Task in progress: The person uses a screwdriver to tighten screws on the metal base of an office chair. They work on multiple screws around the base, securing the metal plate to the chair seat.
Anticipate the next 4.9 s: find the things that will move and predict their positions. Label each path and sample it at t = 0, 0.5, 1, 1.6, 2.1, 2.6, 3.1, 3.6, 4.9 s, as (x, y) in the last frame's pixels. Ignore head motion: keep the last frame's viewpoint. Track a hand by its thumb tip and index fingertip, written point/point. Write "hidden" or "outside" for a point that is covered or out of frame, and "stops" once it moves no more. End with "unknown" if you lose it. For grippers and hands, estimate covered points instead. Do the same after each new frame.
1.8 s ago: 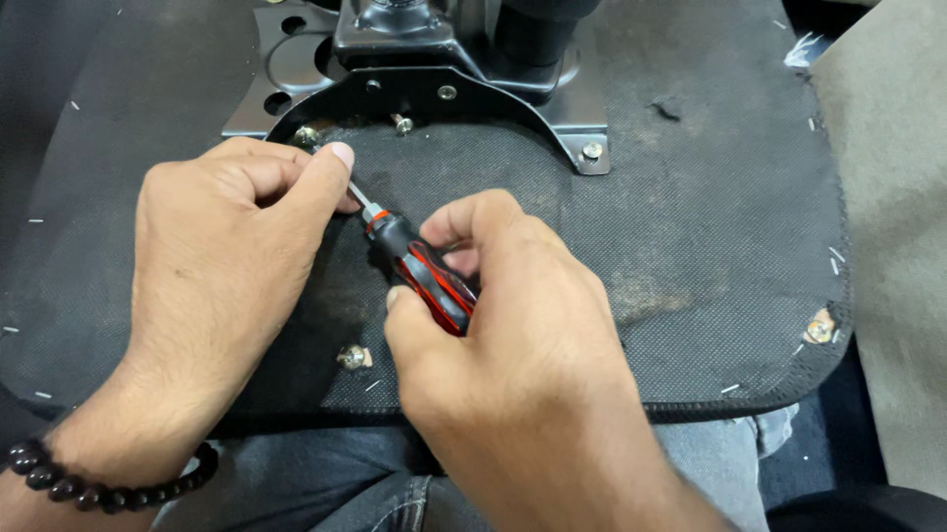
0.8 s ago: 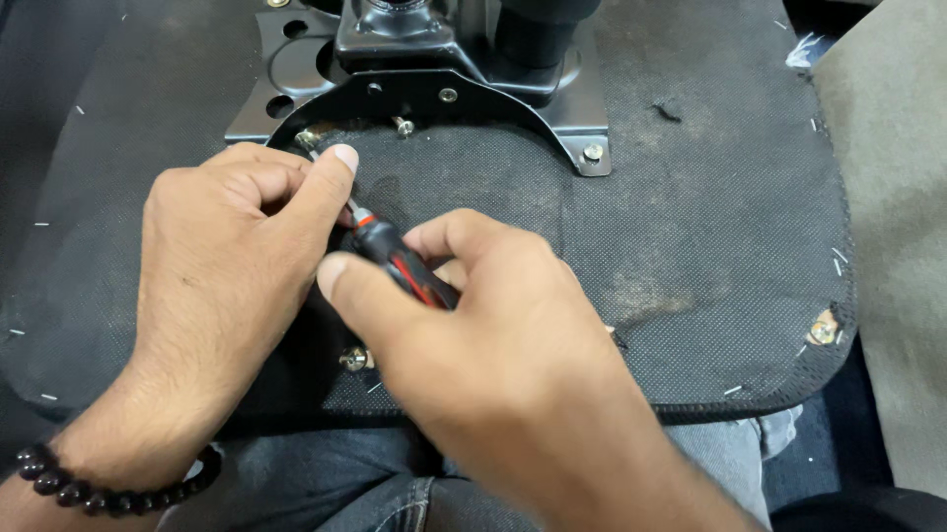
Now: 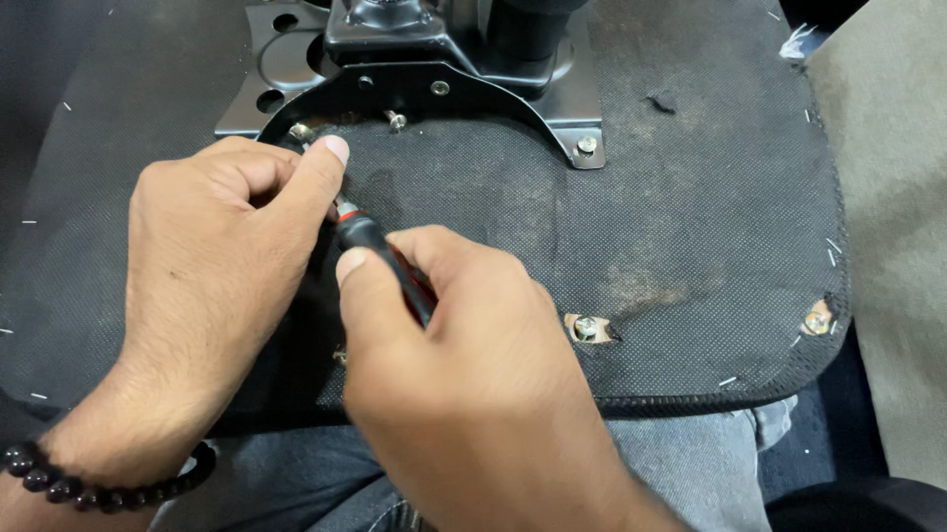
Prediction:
black and red screwdriver: (388, 265) (411, 259) (404, 271) (424, 251) (444, 233) (452, 199) (417, 258) (394, 224) (456, 197)
left hand: (332, 151)/(331, 207) (341, 144)/(338, 191) (337, 145)/(339, 196) (339, 147)/(332, 189) (339, 149)/(340, 192) (343, 151)/(337, 185) (337, 139)/(332, 203) (342, 141)/(330, 191) (341, 146)/(336, 186)
right hand: (360, 272)/(358, 303) (429, 202)/(379, 246) (411, 223)/(335, 279) (432, 187)/(400, 228) (456, 201)/(417, 256) (437, 234)/(420, 224) (393, 208)/(377, 279) (359, 173)/(349, 230) (457, 237)/(430, 169)

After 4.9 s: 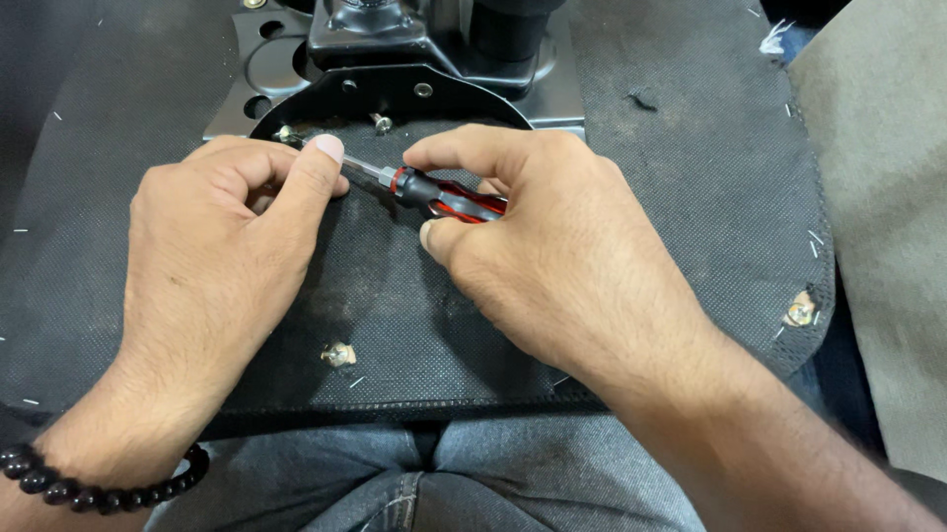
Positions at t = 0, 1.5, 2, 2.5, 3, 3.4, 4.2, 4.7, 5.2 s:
black and red screwdriver: (444, 198) (374, 263) (412, 241) (402, 266) (382, 232) (407, 245) (399, 272) (417, 259) (423, 237)
left hand: (330, 150)/(327, 190) (320, 149)/(314, 210) (320, 147)/(322, 200) (319, 146)/(316, 204) (319, 146)/(319, 206) (314, 139)/(322, 207) (320, 148)/(320, 210) (321, 150)/(317, 193) (328, 157)/(321, 194)
right hand: (446, 237)/(418, 171) (352, 201)/(365, 285) (405, 272)/(419, 268) (373, 202)/(355, 283) (345, 238)/(358, 300) (387, 192)/(342, 247) (354, 219)/(361, 273) (430, 223)/(411, 269) (419, 270)/(402, 243)

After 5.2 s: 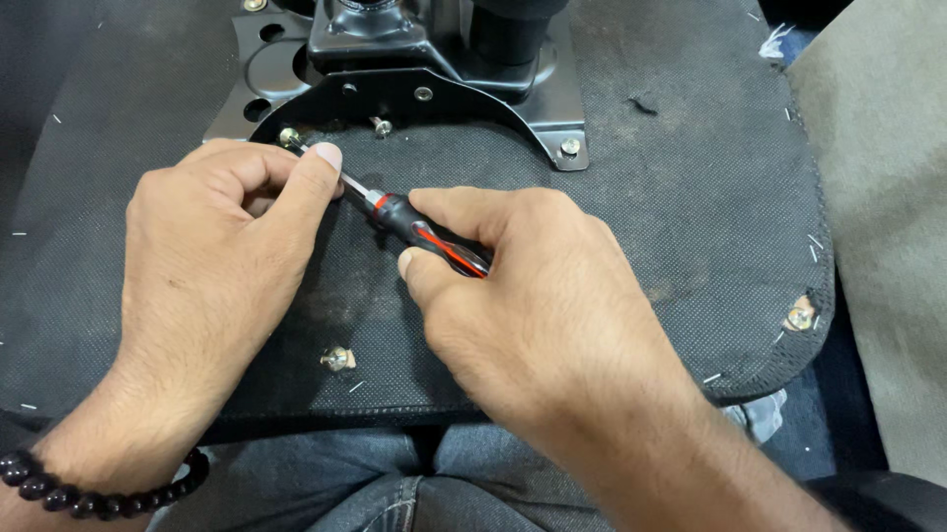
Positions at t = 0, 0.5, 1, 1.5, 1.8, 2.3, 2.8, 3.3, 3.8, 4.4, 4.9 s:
black and red screwdriver: (425, 236) (397, 249) (406, 247) (398, 268) (403, 261) (446, 273) (614, 208) outside outside outside (887, 81)
left hand: (330, 157)/(323, 194) (312, 143)/(314, 204) (323, 155)/(317, 198) (318, 149)/(312, 201) (322, 155)/(318, 201) (330, 116)/(340, 117) (448, 114)/(441, 82) (611, 146)/(596, 92) (605, 150)/(586, 115) (597, 147)/(579, 117) (605, 150)/(583, 115)
right hand: (420, 269)/(403, 242) (407, 208)/(364, 234) (391, 267)/(405, 219) (390, 209)/(362, 262) (383, 284)/(403, 254) (450, 349)/(438, 256) (606, 254)/(633, 184) outside outside outside (813, 80)/(869, 35)

